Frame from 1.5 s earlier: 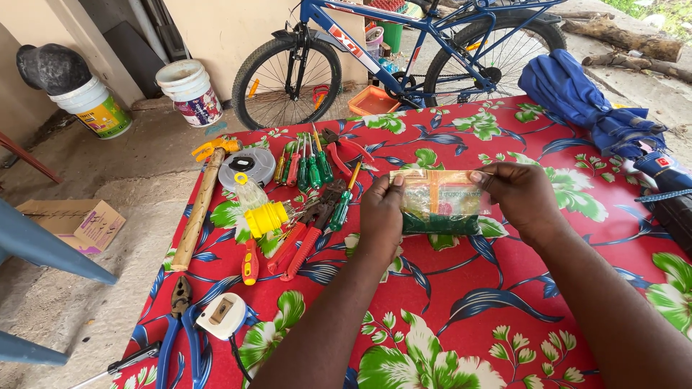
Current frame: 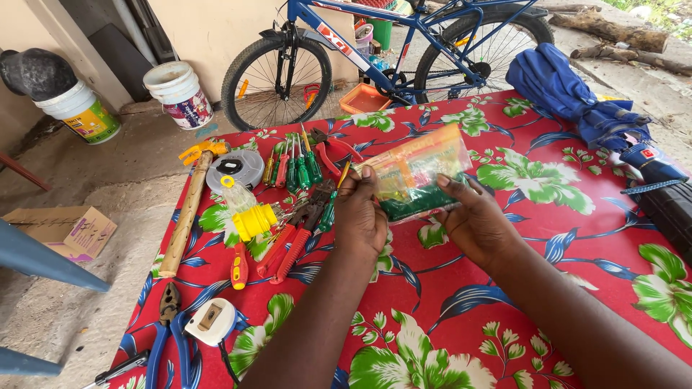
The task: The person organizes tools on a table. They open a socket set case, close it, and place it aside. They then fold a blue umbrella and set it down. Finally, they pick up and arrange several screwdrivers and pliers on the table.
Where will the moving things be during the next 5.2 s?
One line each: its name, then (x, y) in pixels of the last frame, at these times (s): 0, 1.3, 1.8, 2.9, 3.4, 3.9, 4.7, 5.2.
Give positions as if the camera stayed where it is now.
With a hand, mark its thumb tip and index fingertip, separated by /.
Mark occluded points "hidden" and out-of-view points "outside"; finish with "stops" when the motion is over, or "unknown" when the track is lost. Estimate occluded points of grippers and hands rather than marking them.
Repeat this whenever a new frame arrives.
clear plastic tool pouch: (416, 175) (535, 157) (593, 183) (580, 165) (581, 167) stops
large red-handled crimping tool: (296, 237) (296, 237) (296, 237) (296, 237) (296, 237) (296, 237) (296, 237) (302, 222)
left hand: (368, 170)/(368, 175) (381, 177)/(402, 188) (377, 177)/(407, 192) (379, 178)/(412, 195) (427, 196)/(426, 208) (351, 198)/(345, 186) (284, 200)/(292, 191) (292, 200)/(296, 200)
right hand: (445, 181)/(440, 173) (521, 160)/(544, 161) (541, 178)/(551, 165) (551, 175)/(553, 149) (534, 178)/(552, 148) (401, 205)/(405, 192) (402, 216)/(406, 204) (401, 218)/(406, 206)

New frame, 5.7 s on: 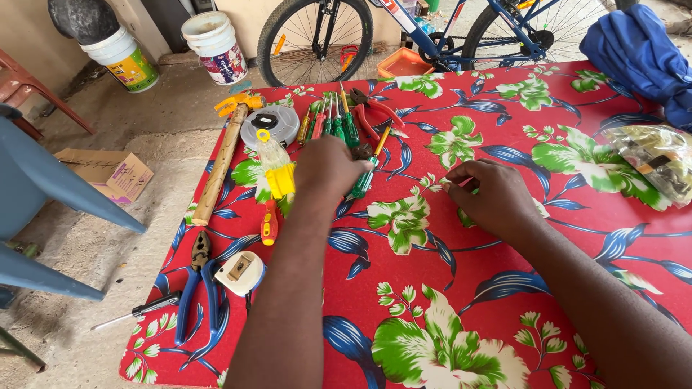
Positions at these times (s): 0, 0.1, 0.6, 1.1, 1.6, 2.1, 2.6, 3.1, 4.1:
large red-handled crimping tool: (357, 160) (358, 160) (361, 161) (361, 137) (382, 162) (456, 127) (536, 87) (567, 80) (576, 98)
red-handled cutting pliers: (372, 113) (372, 113) (372, 113) (372, 113) (372, 113) (372, 113) (372, 113) (372, 113) (356, 102)
left hand: (371, 171)/(349, 163) (380, 173)/(358, 164) (353, 171)/(349, 162) (362, 165)/(341, 147) (378, 120)/(354, 121) (441, 132)/(425, 126) (475, 202)/(469, 174) (465, 211)/(460, 186) (420, 180)/(405, 157)
right hand: (447, 188)/(452, 178) (449, 189)/(453, 179) (450, 188)/(454, 179) (452, 189)/(456, 179) (443, 178)/(449, 174) (452, 174)/(459, 149) (533, 113)/(557, 97) (574, 108)/(585, 105) (361, 132)/(377, 106)

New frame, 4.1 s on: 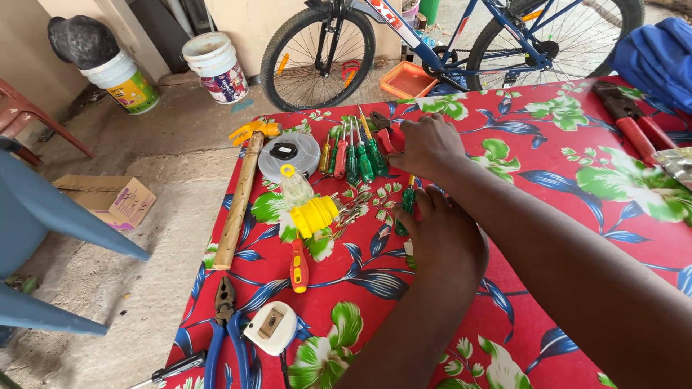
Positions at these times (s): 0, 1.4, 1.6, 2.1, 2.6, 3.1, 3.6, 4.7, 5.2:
red-handled cutting pliers: (387, 132) (602, 117) stops
blue-handled pliers: (225, 326) (225, 326) (225, 326) (230, 357) (327, 197) (563, 157) (564, 90) (567, 112) (571, 111)
left hand: (466, 217)/(446, 191) (487, 210)/(450, 198) (476, 193)/(452, 189) (468, 194)/(454, 188) (475, 202)/(462, 193) (479, 206)/(465, 199) (483, 208)/(469, 203) (492, 215)/(477, 210) (490, 217)/(477, 209)
right hand: (391, 162)/(407, 134) (267, 331)/(251, 300) (202, 350)/(224, 322) (196, 322)/(219, 301) (305, 151)/(322, 136) (538, 135)/(565, 133) (545, 111)/(558, 113) (558, 137)/(566, 120) (562, 135)/(572, 116)

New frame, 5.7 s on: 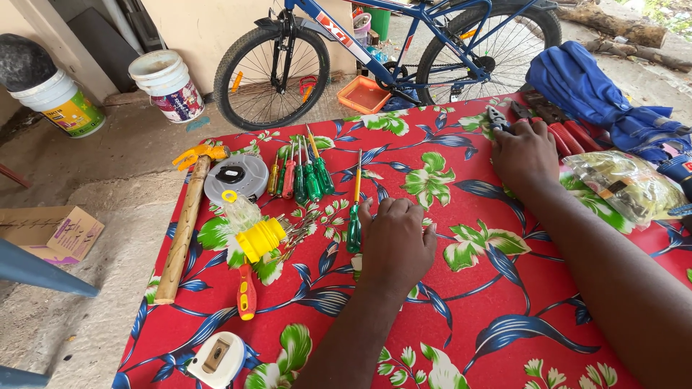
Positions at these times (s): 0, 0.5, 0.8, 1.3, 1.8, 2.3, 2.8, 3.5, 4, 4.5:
blue-handled pliers: (500, 122) hidden hidden hidden (512, 133) stops
black-handled screwdriver: outside outside outside outside (104, 371) (437, 172) (434, 187) (286, 161) (356, 176) (369, 178)
green screwdriver with yellow shaft: (355, 211) (355, 211) (355, 211) (355, 211) (355, 211) (355, 211) (355, 211) (357, 216) (453, 152) (484, 131)
left hand: (430, 225)/(419, 217) (418, 215)/(409, 210) (382, 156)/(372, 156) (186, 370)/(172, 354) outside/(104, 373) (445, 187)/(430, 183) (456, 209)/(436, 200) (294, 171)/(284, 168) (361, 188)/(355, 181) (371, 191)/(364, 179)
right hand: (494, 143)/(494, 136) (454, 142)/(456, 134) (405, 208)/(404, 194) (387, 234)/(382, 222) (389, 230)/(385, 217) (471, 148)/(446, 175) (439, 179)/(430, 183) (355, 216)/(380, 224) (449, 169)/(462, 160) (487, 143)/(502, 138)

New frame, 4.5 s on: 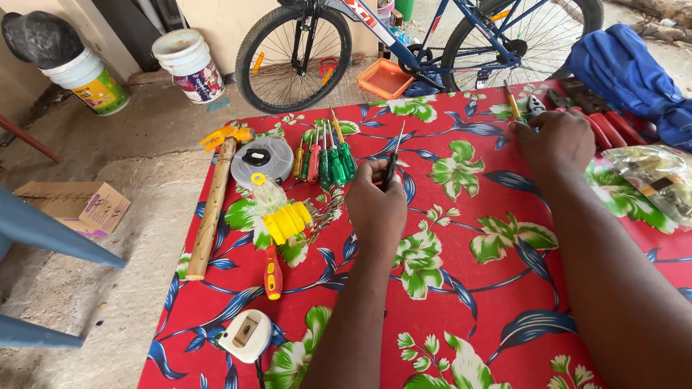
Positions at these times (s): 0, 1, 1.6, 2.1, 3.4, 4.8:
black-handled screwdriver: (391, 163) (328, 162) (316, 159) (293, 154) (306, 153) (304, 150)
green screwdriver with yellow shaft: (344, 150) (440, 147) (502, 124) (495, 125) stops
green screwdriver with steel shaft: (334, 161) (334, 161) (334, 161) (334, 161) (492, 123) (475, 131)
green screwdriver with steel shaft: (324, 164) (324, 164) (324, 164) (324, 164) (324, 164) (453, 129)
left hand: (394, 175)/(388, 164) (333, 160)/(327, 161) (321, 155)/(316, 158) (298, 153)/(293, 158) (311, 153)/(305, 156) (309, 152)/(302, 153)
right hand: (516, 130)/(532, 126) (436, 156)/(445, 147) (508, 146)/(521, 152) (351, 174)/(362, 159) (493, 140)/(504, 145) (458, 143)/(464, 146)

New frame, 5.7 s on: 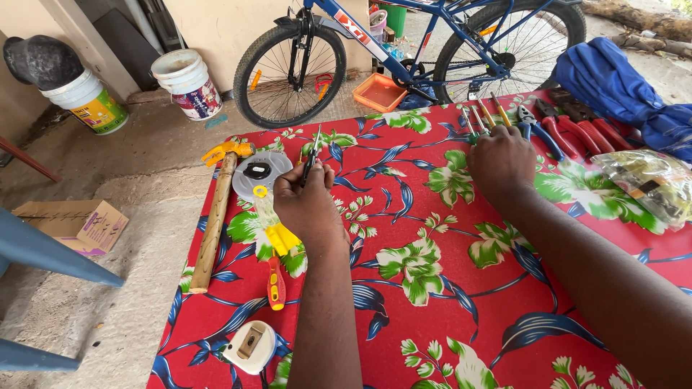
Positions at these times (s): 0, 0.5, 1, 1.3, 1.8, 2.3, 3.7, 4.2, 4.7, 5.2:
black-handled screwdriver: (310, 161) (299, 161) (258, 157) (252, 161) (263, 158) (263, 157) (266, 160) (255, 160) (264, 158) (277, 158)
green screwdriver with steel shaft: (472, 134) (450, 145) stops
small red-handled screwdriver: hidden hidden (306, 176) (337, 165) (384, 150) (427, 136) (461, 161) (449, 149) stops
slim green tester screwdriver: hidden hidden (300, 177) (300, 177) (300, 177) (300, 177) (300, 177) (300, 177) (303, 173) (317, 164)
left hand: (313, 164)/(307, 165) (304, 162)/(299, 162) (264, 160)/(259, 161) (258, 164)/(252, 164) (269, 162)/(263, 165) (268, 161)/(264, 163) (270, 164)/(266, 164) (259, 166)/(254, 168) (269, 163)/(263, 164) (282, 164)/(279, 165)
right hand: (473, 149)/(486, 153) (547, 109)/(549, 111) (409, 178)/(406, 159) (306, 182)/(302, 170) (317, 178)/(320, 171) (433, 151)/(446, 155) (461, 151)/(457, 144) (304, 183)/(299, 166) (294, 174)/(304, 176) (309, 167)/(316, 159)

